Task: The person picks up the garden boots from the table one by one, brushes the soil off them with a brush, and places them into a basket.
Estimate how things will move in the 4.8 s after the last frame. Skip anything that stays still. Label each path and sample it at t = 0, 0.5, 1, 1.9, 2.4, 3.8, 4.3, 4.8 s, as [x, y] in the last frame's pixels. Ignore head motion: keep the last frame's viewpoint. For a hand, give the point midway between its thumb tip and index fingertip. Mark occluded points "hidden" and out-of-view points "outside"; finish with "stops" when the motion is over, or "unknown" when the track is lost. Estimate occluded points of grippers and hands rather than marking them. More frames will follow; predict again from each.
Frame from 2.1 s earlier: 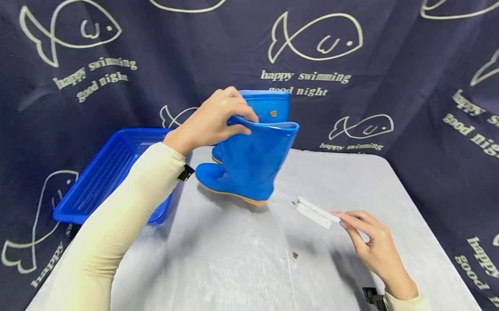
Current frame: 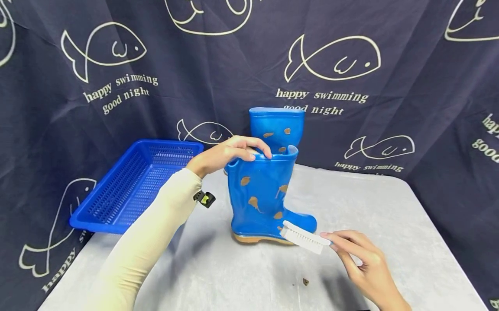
blue rubber garden boot: [261, 200] [263, 211] [260, 213] [257, 209] [258, 205] [259, 198] stops
white scrub brush with blue handle: [312, 238] [309, 236] [302, 230] [266, 178] [266, 186] [267, 193] [270, 192] [271, 197]
left hand: [267, 157] [259, 160] [249, 164] [233, 168] [235, 165] [235, 161] stops
right hand: [334, 242] [332, 242] [324, 234] [289, 187] [289, 191] [290, 195] [293, 197] [293, 202]

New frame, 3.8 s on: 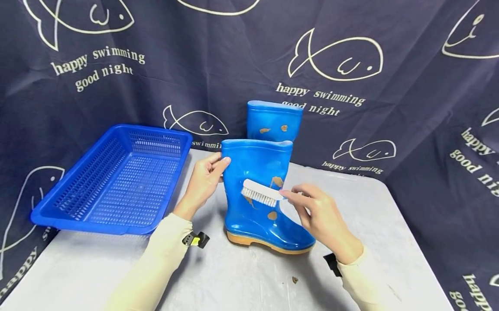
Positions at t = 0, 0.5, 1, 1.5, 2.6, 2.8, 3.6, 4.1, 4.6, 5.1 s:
white scrub brush with blue handle: [268, 193] [270, 192] [271, 197] [269, 207] [268, 187] [263, 188] [268, 194] [267, 191] [270, 193] [282, 201]
right hand: [292, 196] [295, 198] [294, 203] [292, 210] [291, 196] [284, 195] [293, 198] [292, 197] [297, 199] [304, 206]

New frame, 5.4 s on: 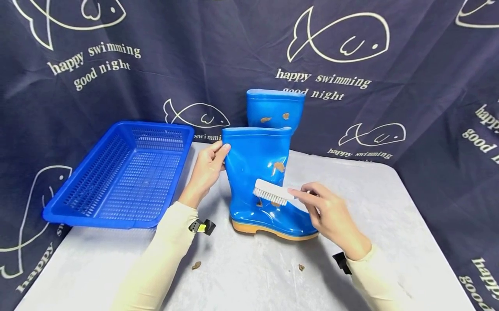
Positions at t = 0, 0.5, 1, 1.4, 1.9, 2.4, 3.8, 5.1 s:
white scrub brush with blue handle: [279, 192] [290, 194] [311, 178] [300, 171] [307, 167] [303, 180] [313, 171] [306, 183]
left hand: [234, 142] [235, 143] [235, 143] [235, 144] [237, 145] [246, 160] stops
right hand: [302, 197] [313, 199] [335, 188] [323, 179] [329, 178] [326, 186] [333, 179] [329, 186]

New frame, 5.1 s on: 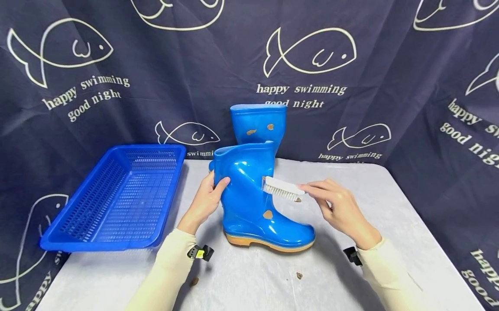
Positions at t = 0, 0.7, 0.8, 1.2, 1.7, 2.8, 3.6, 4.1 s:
white scrub brush with blue handle: [290, 188] [296, 176] [296, 174] [294, 185] [288, 195] [292, 219] [290, 211] [292, 207]
right hand: [312, 190] [317, 184] [316, 182] [316, 190] [313, 197] [314, 221] [311, 216] [313, 214]

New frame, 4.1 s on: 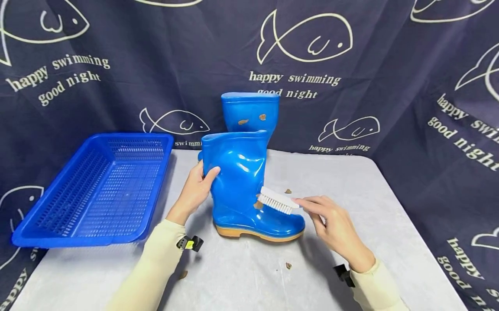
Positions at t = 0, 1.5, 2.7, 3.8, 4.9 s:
blue rubber garden boot: [240, 188] [237, 190] [238, 189] [235, 189] [222, 175]
white scrub brush with blue handle: [285, 200] [273, 220] [280, 214] [288, 208] [294, 234]
left hand: [222, 160] [222, 159] [223, 161] [221, 161] [215, 143]
right hand: [305, 207] [298, 219] [304, 218] [310, 214] [315, 240]

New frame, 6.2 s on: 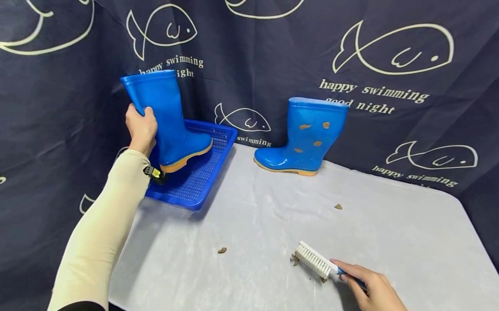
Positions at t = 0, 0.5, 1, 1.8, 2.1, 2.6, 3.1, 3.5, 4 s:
blue rubber garden boot: [168, 127] [156, 141] [157, 155] [154, 157] stops
white scrub brush with blue handle: [324, 263] [318, 260] [316, 259] [311, 257] [314, 253] [320, 243] [326, 225] [324, 207] [323, 196]
left hand: [148, 106] [134, 124] [142, 136] [179, 122] [228, 128] [270, 127] [281, 132] [290, 131] [298, 137]

